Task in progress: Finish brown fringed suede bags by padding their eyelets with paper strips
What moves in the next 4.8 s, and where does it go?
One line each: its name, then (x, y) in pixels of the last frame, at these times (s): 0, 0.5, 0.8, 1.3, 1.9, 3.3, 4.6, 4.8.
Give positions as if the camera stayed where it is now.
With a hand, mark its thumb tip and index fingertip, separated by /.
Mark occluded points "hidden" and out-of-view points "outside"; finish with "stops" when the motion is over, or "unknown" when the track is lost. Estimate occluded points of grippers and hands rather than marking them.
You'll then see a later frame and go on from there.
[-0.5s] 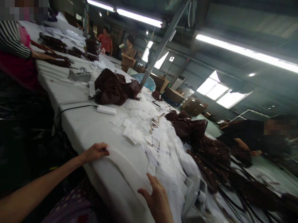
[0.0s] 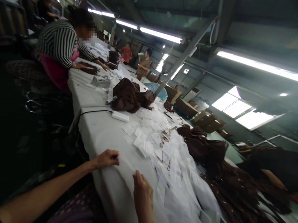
white paper strip: (127, 173) (126, 171) (126, 172) (122, 202) (120, 215) (149, 214) outside outside
left hand: (120, 163)/(116, 161) (119, 161)/(117, 160) (120, 162)/(116, 161) (128, 186)/(128, 187) (128, 198)/(125, 204) (147, 147)/(147, 141) (133, 190)/(125, 194) (134, 199)/(139, 182)
right hand: (136, 176)/(134, 174) (136, 175)/(134, 172) (136, 172)/(133, 179) (132, 187)/(131, 200) (133, 201)/(131, 214) (155, 204)/(151, 212) (144, 213)/(137, 217) (138, 218)/outside

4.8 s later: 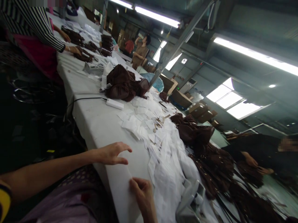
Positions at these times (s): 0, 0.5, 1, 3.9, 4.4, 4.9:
white paper strip: (123, 185) (110, 197) (114, 193) hidden hidden hidden
white paper strip: hidden hidden hidden (143, 107) (149, 115) (161, 114)
left hand: (128, 165)/(132, 154) (119, 182)/(116, 184) (124, 173)/(119, 176) (143, 105)/(142, 106) (148, 117)/(147, 116) (159, 111)/(159, 110)
right hand: (131, 179)/(129, 191) (123, 184)/(125, 200) (126, 182)/(124, 179) unknown

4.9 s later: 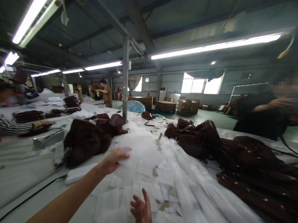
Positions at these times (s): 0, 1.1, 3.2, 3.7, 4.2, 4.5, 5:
white paper strip: (135, 156) outside hidden hidden hidden hidden hidden
left hand: (130, 156)/(132, 151) outside unknown

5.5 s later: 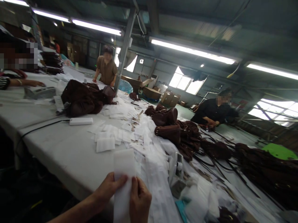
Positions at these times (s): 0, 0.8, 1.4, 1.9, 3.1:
white paper strip: (124, 183) (102, 212) (97, 203) (120, 191) (111, 198)
left hand: (127, 171)/(129, 176) (114, 189)/(109, 197) (109, 187)/(105, 192) (115, 136)/(114, 138) (113, 174)/(120, 165)
right hand: (134, 179)/(128, 182) (116, 191)/(111, 195) (113, 190)/(110, 195) (131, 174)/(130, 175) (116, 182)/(121, 194)

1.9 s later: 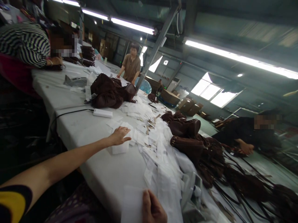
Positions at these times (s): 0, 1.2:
white paper strip: (133, 204) (122, 208)
left hand: (134, 140)/(132, 140) (127, 182)/(136, 174)
right hand: (147, 190)/(145, 188) (130, 191)/(132, 207)

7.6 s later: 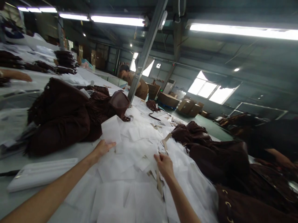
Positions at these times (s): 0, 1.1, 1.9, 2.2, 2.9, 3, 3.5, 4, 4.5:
white paper sheet: (151, 158) outside hidden hidden hidden hidden hidden hidden hidden
left hand: (117, 142)/(116, 143) (95, 135)/(97, 133) unknown
right hand: (155, 156)/(154, 163) outside unknown

